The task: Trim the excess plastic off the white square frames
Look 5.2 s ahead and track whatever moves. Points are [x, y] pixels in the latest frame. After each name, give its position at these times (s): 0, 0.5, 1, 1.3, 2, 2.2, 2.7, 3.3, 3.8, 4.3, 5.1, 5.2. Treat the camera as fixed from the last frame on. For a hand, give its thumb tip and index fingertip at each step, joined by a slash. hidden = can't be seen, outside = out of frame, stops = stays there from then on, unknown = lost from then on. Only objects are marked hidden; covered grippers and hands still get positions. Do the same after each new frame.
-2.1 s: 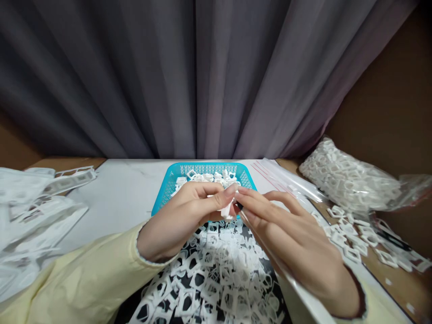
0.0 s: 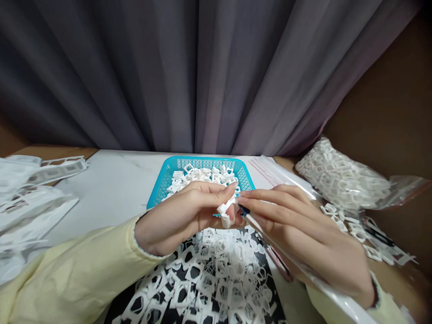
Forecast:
craft knife with white wrapped handle: [300, 266] [301, 261] [298, 261] [295, 264] [290, 262] [283, 263] [268, 259] [305, 254] [290, 257] [287, 257] [294, 250] [311, 237]
white square plastic frame: [226, 212] [225, 212] [226, 211] [226, 211] [226, 210] [226, 210] [225, 203] [229, 203] [227, 202] [227, 202] [227, 199] [228, 198]
left hand: [240, 191]/[237, 214] [238, 189]/[238, 214] [239, 192]/[238, 215] [237, 190]/[237, 213] [237, 190]/[238, 211] [237, 190]/[238, 211] [236, 182]/[234, 209] [238, 187]/[238, 213] [236, 185]/[235, 211] [237, 181]/[234, 212] stops
right hand: [267, 223]/[253, 235] [268, 211]/[236, 205] [264, 224]/[244, 223] [264, 219]/[237, 209] [267, 224]/[238, 215] [266, 218]/[237, 214] [257, 225]/[243, 231] [261, 220]/[251, 222] [265, 215]/[237, 203] [266, 217]/[236, 205] [255, 216]/[248, 224] [259, 214]/[260, 222]

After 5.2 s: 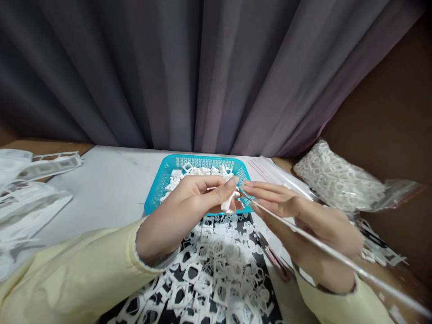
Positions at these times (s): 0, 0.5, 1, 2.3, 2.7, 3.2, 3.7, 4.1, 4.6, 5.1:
craft knife with white wrapped handle: [314, 242] [311, 245] [314, 247] [312, 256] [318, 262] [283, 274] [272, 268] [314, 257] [301, 262] [317, 260]
white square plastic frame: [229, 200] [230, 207] [230, 209] [232, 198] [234, 208] [231, 207] [231, 207] [237, 197] [234, 198] [234, 201]
left hand: [240, 184]/[239, 209] [238, 186]/[232, 215] [239, 190]/[232, 217] [242, 203]/[250, 202] [247, 219]/[260, 213] [247, 217]/[251, 223] [247, 217]/[244, 218] [245, 202]/[233, 199] [243, 201]/[237, 198] [244, 206]/[241, 203]
right hand: [261, 217]/[263, 226] [258, 219]/[263, 232] [258, 220]/[268, 233] [263, 223]/[263, 242] [264, 229]/[254, 237] [255, 227]/[249, 239] [254, 224]/[247, 237] [263, 221]/[261, 236] [267, 223]/[245, 221] [264, 226]/[266, 244]

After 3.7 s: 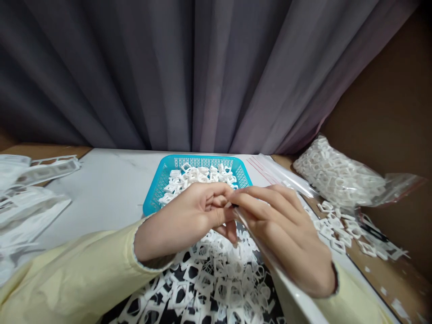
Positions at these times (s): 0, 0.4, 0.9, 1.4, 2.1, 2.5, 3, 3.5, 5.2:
craft knife with white wrapped handle: [270, 265] [311, 253] [298, 258] [314, 256] [314, 268] [315, 266] [317, 264] [308, 266] hidden
white square plastic frame: [228, 205] [234, 196] [232, 196] [231, 200] [235, 206] [235, 204] [235, 204] [235, 206] hidden
left hand: [245, 215]/[241, 216] [242, 201]/[231, 197] [240, 200]/[234, 197] [242, 204]/[238, 201] [242, 211]/[242, 206] [242, 210]/[242, 206] [242, 209]/[240, 205] [243, 208]/[239, 207] [166, 255]/[153, 254]
right hand: [251, 222]/[245, 235] [261, 219]/[258, 233] [264, 221]/[242, 219] [261, 223]/[263, 241] [274, 227]/[255, 232] [271, 226]/[261, 245] [271, 226]/[251, 230] [271, 226]/[264, 246] unknown

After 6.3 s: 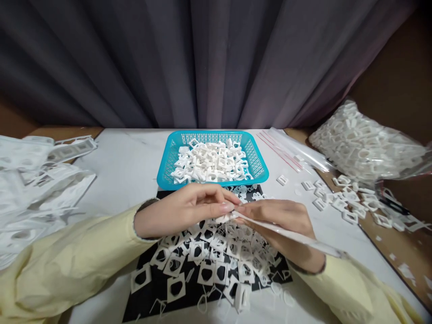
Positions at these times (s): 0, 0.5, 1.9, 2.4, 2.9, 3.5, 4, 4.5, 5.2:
craft knife with white wrapped handle: [287, 234] [300, 251] [312, 246] [301, 263] [264, 282] [321, 247] [314, 267] [283, 281] [285, 263]
white square plastic frame: [227, 217] [228, 214] [226, 225] [227, 224] [227, 219] [227, 235] [225, 234] [226, 232] [227, 238]
left hand: [232, 207]/[224, 219] [229, 205]/[228, 220] [233, 213]/[229, 232] [232, 212]/[230, 231] [230, 208]/[224, 223] [233, 218]/[233, 240] [234, 218]/[229, 243] [234, 221]/[233, 236] [237, 226]/[241, 246]
right hand: [244, 226]/[240, 227] [256, 228]/[245, 227] [254, 232]/[261, 243] [257, 235]/[253, 246] [251, 239]/[238, 241] [264, 221]/[275, 238] [263, 245]/[271, 266] [261, 244]/[248, 256] [253, 219]/[248, 229]

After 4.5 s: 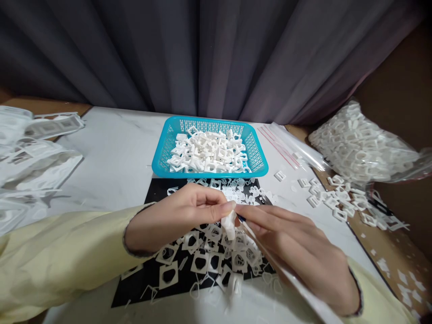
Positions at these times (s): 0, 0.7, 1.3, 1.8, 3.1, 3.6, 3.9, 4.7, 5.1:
craft knife with white wrapped handle: [287, 274] [287, 256] [329, 234] [326, 254] [326, 227] [336, 226] [317, 208] [321, 222] [340, 226]
left hand: [237, 213]/[236, 228] [241, 218]/[244, 238] [240, 213]/[237, 237] [241, 216]/[231, 237] [239, 210]/[234, 235] [239, 212]/[227, 235] [236, 210]/[232, 226] [234, 208]/[236, 222] [233, 210]/[231, 229]
right hand: [265, 237]/[251, 248] [256, 212]/[250, 222] [262, 227]/[280, 241] [260, 238]/[276, 254] [267, 205]/[268, 205] [262, 220]/[287, 238] [264, 210]/[268, 221] [266, 223]/[255, 222] [277, 213]/[268, 202]

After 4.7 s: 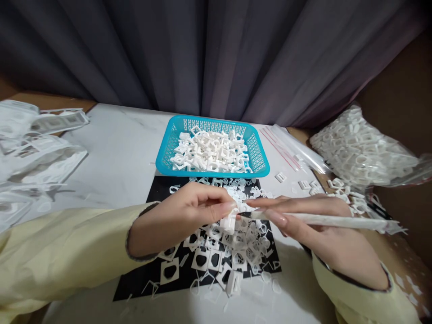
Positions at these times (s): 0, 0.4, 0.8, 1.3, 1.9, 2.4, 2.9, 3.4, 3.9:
craft knife with white wrapped handle: [323, 221] [342, 224] [331, 245] [381, 216] [287, 223] [356, 238] [333, 272] stops
white square plastic frame: [229, 221] [230, 221] [233, 224] [233, 221] [224, 215] [226, 227] [226, 241] [225, 246] [224, 247]
pink-handled thread snips: [281, 228] [281, 228] [281, 228] [281, 228] [278, 210] [310, 202] [273, 240] stops
left hand: [238, 205]/[239, 220] [236, 208]/[235, 226] [237, 209]/[233, 227] [236, 209]/[228, 226] [211, 219]/[226, 215] [230, 215]/[235, 231] [236, 226]/[230, 245] [235, 229]/[230, 249] [233, 231]/[219, 251]
right hand: [269, 221]/[258, 220] [280, 211]/[272, 201] [280, 228]/[275, 229] [331, 197]/[318, 189] [279, 214]/[279, 217] [311, 207]/[305, 194] [282, 256]/[275, 228] [281, 259]/[269, 230] [284, 259]/[269, 227]

